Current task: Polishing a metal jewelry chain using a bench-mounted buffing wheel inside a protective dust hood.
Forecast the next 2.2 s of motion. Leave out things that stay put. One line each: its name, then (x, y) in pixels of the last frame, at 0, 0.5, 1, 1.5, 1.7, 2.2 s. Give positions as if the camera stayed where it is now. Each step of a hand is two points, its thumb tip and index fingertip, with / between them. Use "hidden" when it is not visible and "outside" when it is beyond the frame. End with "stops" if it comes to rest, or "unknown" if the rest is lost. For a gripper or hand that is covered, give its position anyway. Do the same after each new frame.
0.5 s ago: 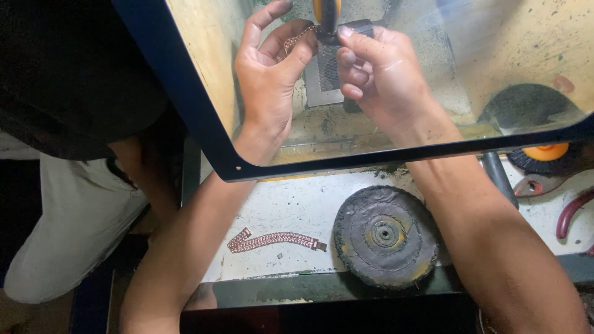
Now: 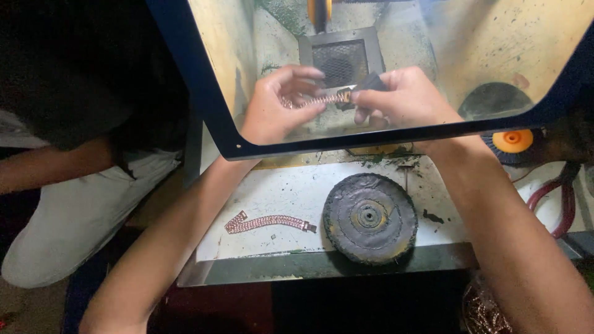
copper link bracelet: (311, 101) (287, 191) (246, 212) (242, 209) (241, 210) (257, 216)
folded black pad: (367, 86) (363, 173) (328, 197) (400, 203) (448, 220) (539, 230)
left hand: (331, 108)/(323, 71) (266, 205)/(273, 182) (220, 222)/(227, 205) (222, 224)/(224, 211) (222, 229)/(222, 212) (239, 228)/(232, 217)
right hand: (351, 97)/(357, 109) (355, 188)/(352, 197) (316, 212)/(322, 214) (386, 218)/(381, 195) (433, 236)/(451, 238) (506, 225)/(535, 214)

